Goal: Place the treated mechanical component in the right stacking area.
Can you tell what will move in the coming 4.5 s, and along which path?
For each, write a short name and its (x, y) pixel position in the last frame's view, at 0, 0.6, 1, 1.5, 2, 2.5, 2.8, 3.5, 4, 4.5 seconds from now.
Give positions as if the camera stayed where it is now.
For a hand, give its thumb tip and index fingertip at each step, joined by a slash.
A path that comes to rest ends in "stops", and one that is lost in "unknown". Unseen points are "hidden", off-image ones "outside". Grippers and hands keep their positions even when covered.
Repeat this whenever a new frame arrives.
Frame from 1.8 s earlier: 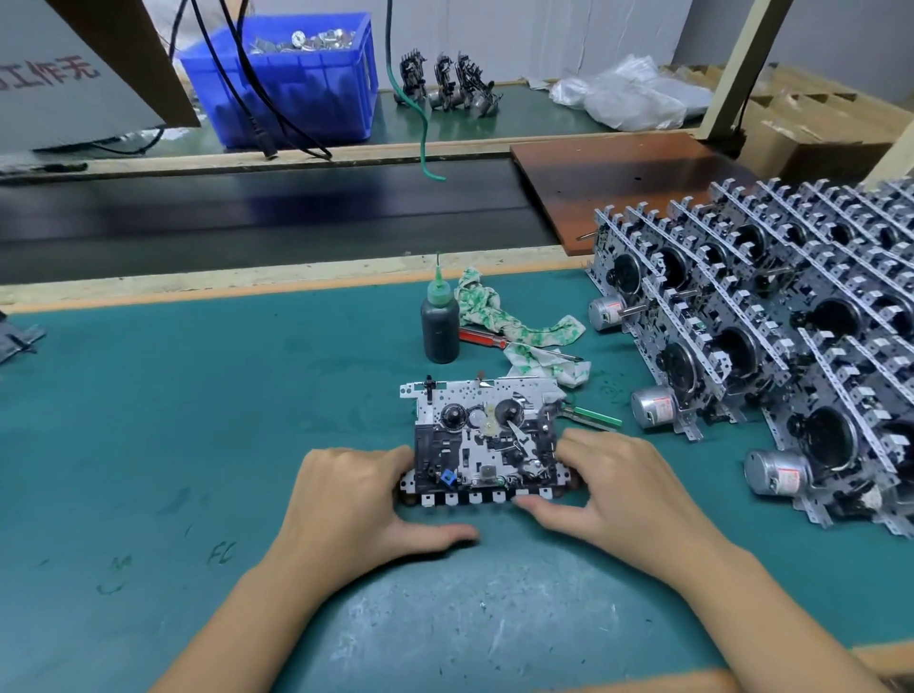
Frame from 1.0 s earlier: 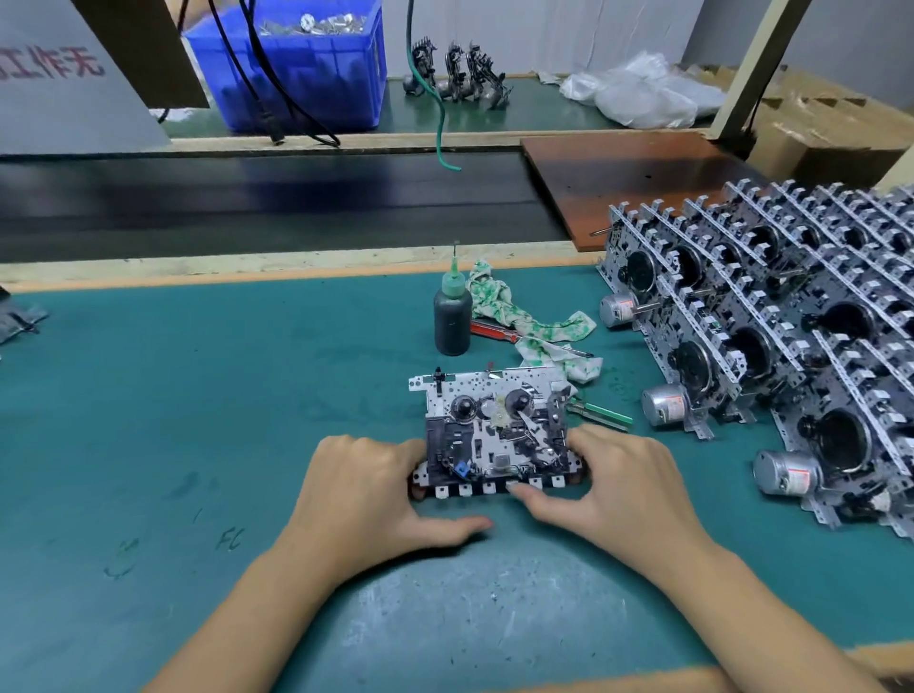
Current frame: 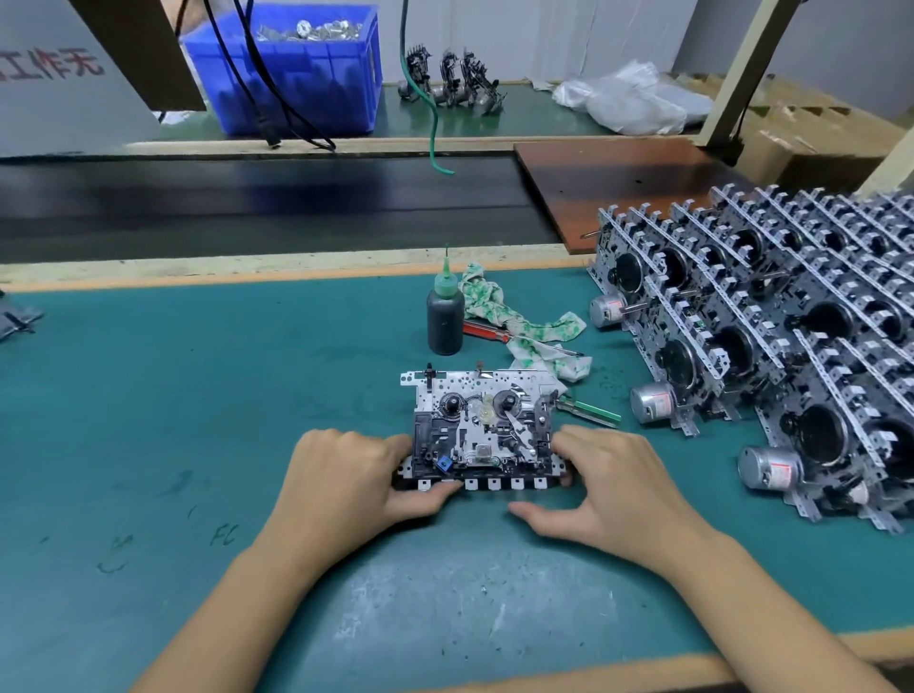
metal cassette mechanism with motor: (481, 430) (481, 429) (486, 433) (492, 454) (493, 451) (502, 448) stops
left hand: (452, 479)/(381, 486) (479, 511)/(396, 489) (482, 509)/(402, 498) (408, 418)/(398, 508) (415, 415)/(393, 511) (458, 420)/(460, 371) (479, 437)/(506, 392) (494, 472)/(514, 403) (482, 454)/(512, 400) (492, 456)/(515, 402)
right hand: (509, 505)/(574, 482) (510, 482)/(576, 480) (516, 490)/(583, 475) (559, 417)/(581, 503) (557, 408)/(598, 487) (522, 472)/(530, 401) (519, 462)/(526, 400) (520, 464)/(523, 412) (531, 455)/(534, 410) (533, 463)/(540, 444)

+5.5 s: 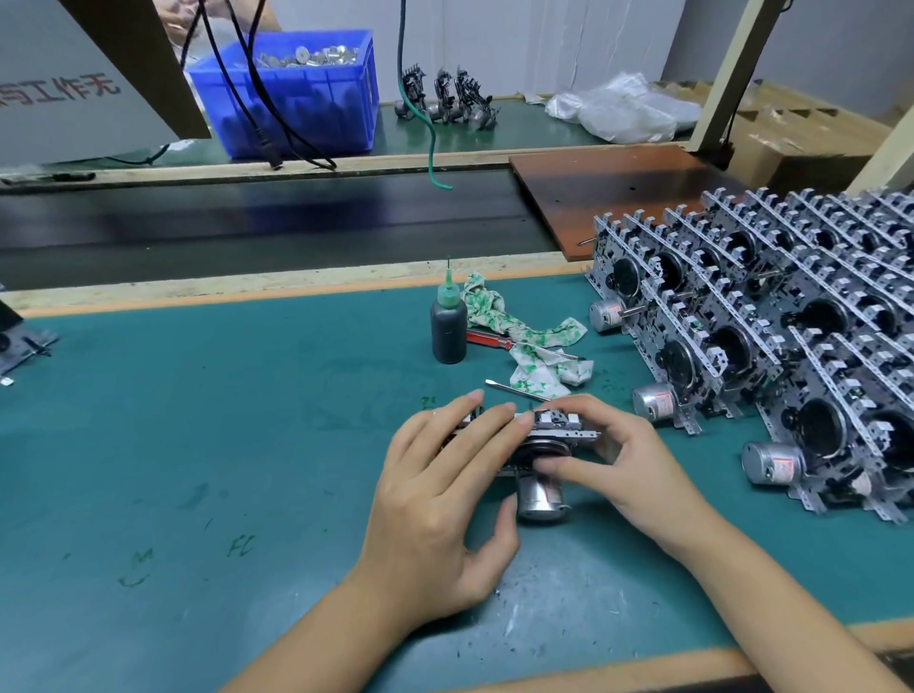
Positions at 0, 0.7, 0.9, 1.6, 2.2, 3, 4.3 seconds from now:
metal cassette mechanism with motor: (511, 454) (513, 453) (513, 453) (512, 454) (538, 397) (593, 289) (580, 280)
left hand: (507, 479)/(521, 411) (487, 464)/(518, 406) (485, 465)/(520, 408) (477, 441)/(488, 394) (518, 342)/(515, 343) (568, 197)/(585, 215) (523, 333)/(524, 317)
right hand: (538, 469)/(531, 422) (551, 472)/(562, 452) (565, 470)/(574, 449) (540, 418)/(561, 400) (516, 362)/(561, 364) (586, 204)/(589, 215) (542, 309)/(538, 318)

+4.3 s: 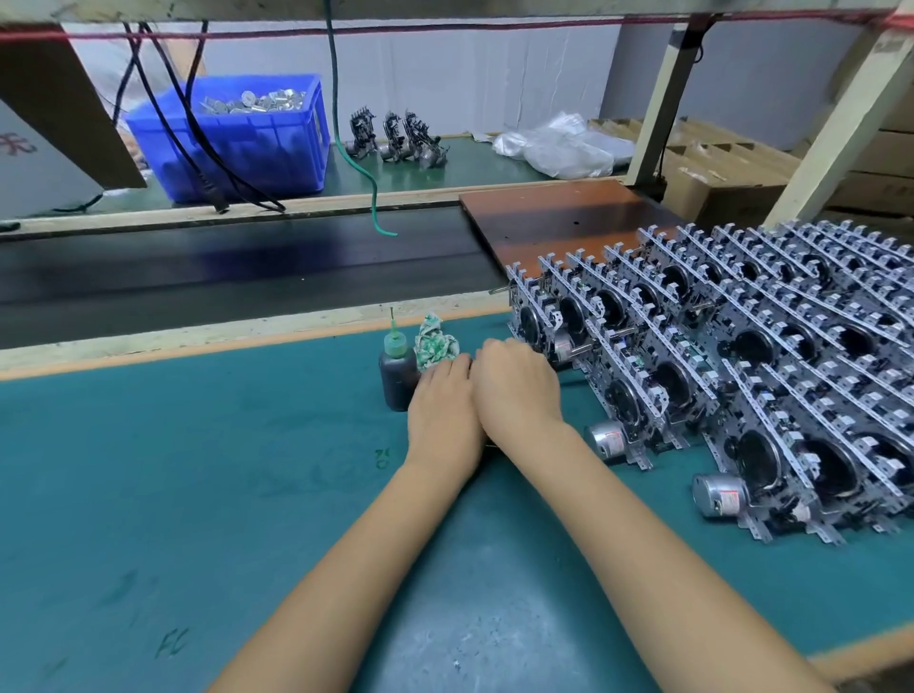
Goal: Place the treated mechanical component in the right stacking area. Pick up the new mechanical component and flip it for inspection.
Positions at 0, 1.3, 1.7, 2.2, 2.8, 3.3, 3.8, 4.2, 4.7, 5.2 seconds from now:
metal cassette mechanism with motor: hidden outside outside outside (283, 511) (413, 520) (418, 517) (426, 514) (429, 517) (428, 530)
left hand: (476, 375)/(477, 359) (178, 453)/(184, 435) outside outside (259, 534)/(266, 522) (410, 608)/(378, 437) (414, 603)/(372, 427) (424, 596)/(393, 436) (427, 599)/(399, 447) (424, 623)/(401, 446)
right hand: (492, 351)/(490, 359) (151, 457)/(173, 450) outside outside (336, 500)/(339, 475) (438, 575)/(442, 515) (488, 484)/(479, 469) (496, 471)/(486, 459) stops

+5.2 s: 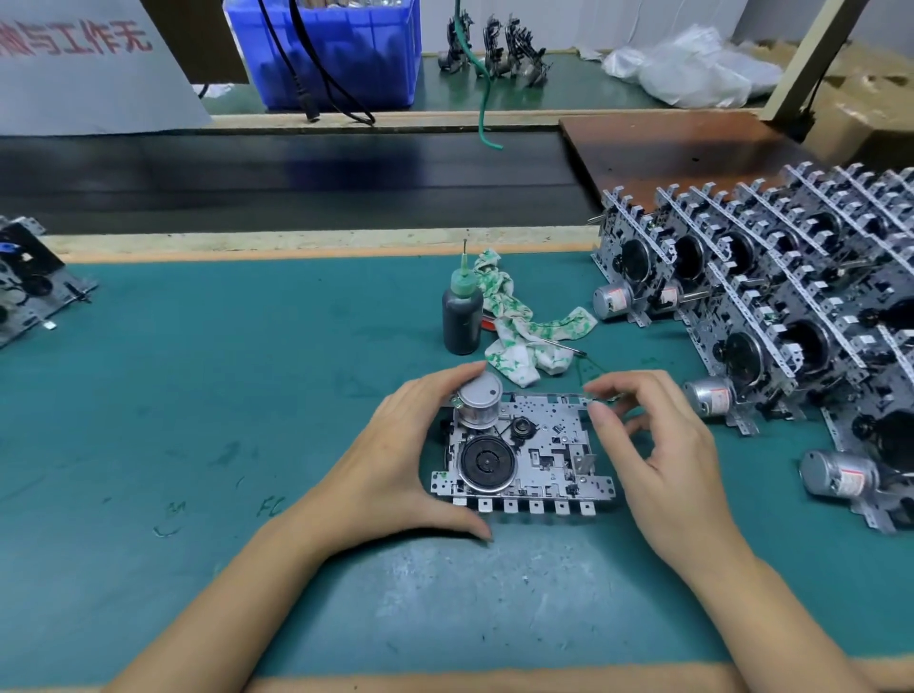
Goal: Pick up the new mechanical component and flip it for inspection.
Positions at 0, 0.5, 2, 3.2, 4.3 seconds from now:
metal cassette mechanism with motor: (520, 450) (516, 453) (452, 405) (471, 415) (468, 422)
green-handled screwdriver: (607, 400) (633, 382) hidden (615, 478) hidden
left hand: (500, 537)/(497, 365) (503, 536)/(497, 360) (421, 339)/(499, 361) (430, 346)/(515, 378) (420, 339)/(519, 384)
right hand: (596, 402)/(583, 393) (531, 541)/(514, 360) (554, 378)/(570, 383) (505, 418)/(572, 484) (553, 351)/(546, 377)

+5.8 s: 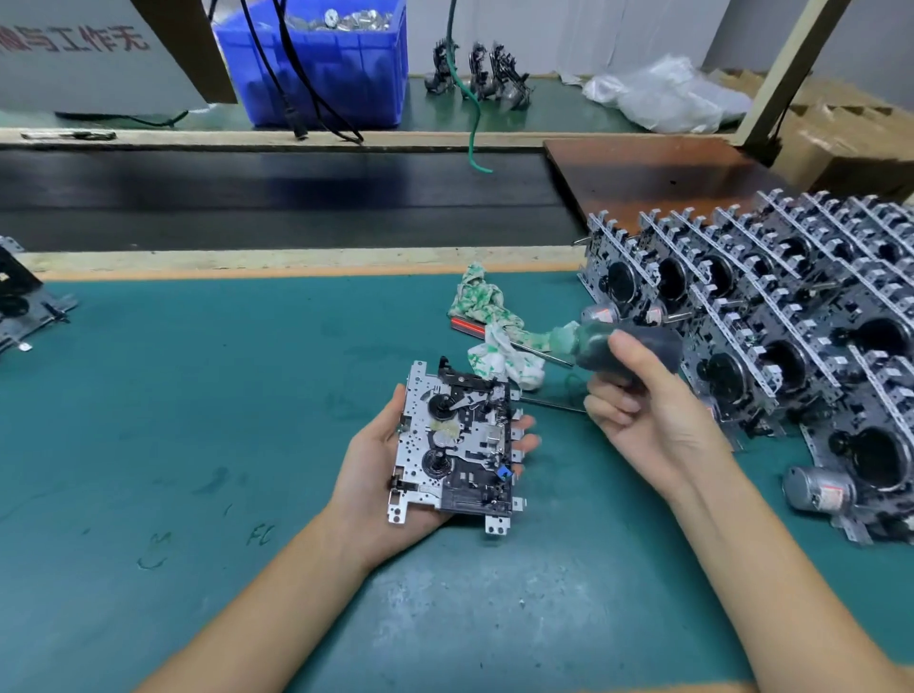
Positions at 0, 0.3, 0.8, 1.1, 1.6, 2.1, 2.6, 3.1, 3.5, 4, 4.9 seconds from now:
metal cassette mechanism with motor: (457, 446) (457, 446) (456, 446) (456, 445) (457, 445) (458, 446) (466, 455) (517, 488) (511, 478) (511, 469) (521, 471)
dark dropper bottle with green cap: (621, 350) (607, 360) (603, 374) (603, 375) (601, 357) (472, 310) (419, 333) stops
left hand: (417, 382)/(503, 407) (419, 382)/(504, 404) (418, 383)/(505, 407) (421, 381)/(505, 406) (420, 381)/(506, 405) (424, 373)/(505, 407) (441, 377)/(523, 415) (481, 370)/(510, 465) (531, 574)/(433, 528) (512, 555)/(420, 541) (516, 577)/(429, 534)
right hand: (606, 343)/(607, 346) (623, 326)/(594, 351) (611, 336)/(606, 372) (607, 336)/(609, 373) (607, 335)/(590, 342) (447, 323)/(466, 279) (499, 329)/(478, 314) (565, 557)/(594, 496) (548, 538)/(607, 526) (549, 536)/(613, 537) (556, 540)/(620, 532)

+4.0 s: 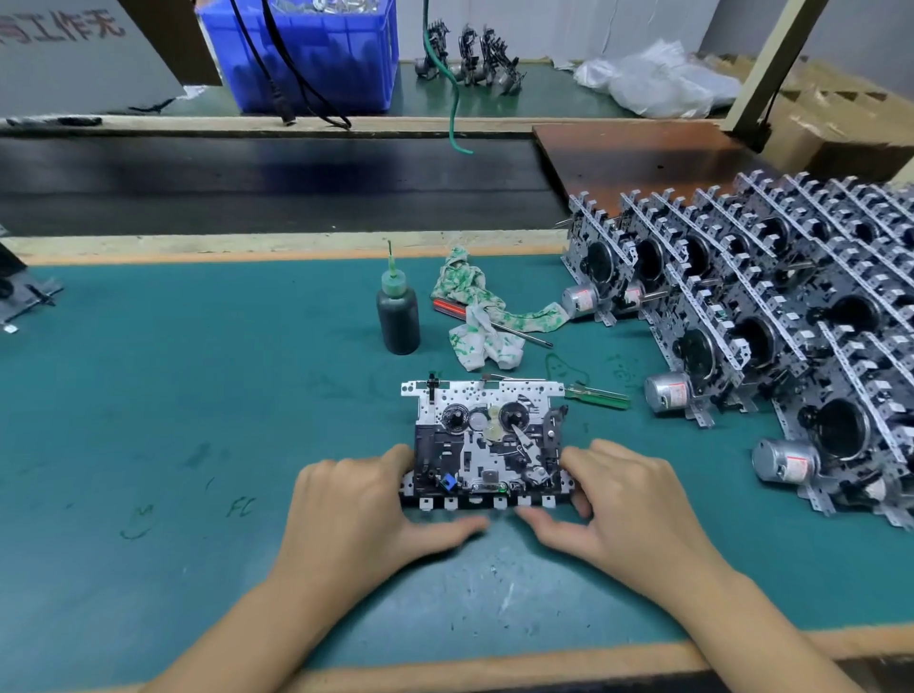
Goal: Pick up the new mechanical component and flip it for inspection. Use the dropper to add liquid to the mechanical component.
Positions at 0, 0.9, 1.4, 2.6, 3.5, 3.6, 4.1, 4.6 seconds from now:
left hand: (482, 524)/(396, 512) (485, 543)/(402, 504) (479, 502)/(398, 505) (488, 520)/(394, 520) (413, 402)/(360, 465) (401, 376)/(394, 404) (531, 418)/(530, 412) (533, 419)/(538, 411)
right hand: (520, 506)/(583, 507) (526, 509)/(590, 502) (527, 516)/(588, 509) (529, 520)/(587, 509) (549, 405)/(581, 460) (542, 439)/(562, 418) (508, 465)/(508, 416) (506, 464)/(508, 420)

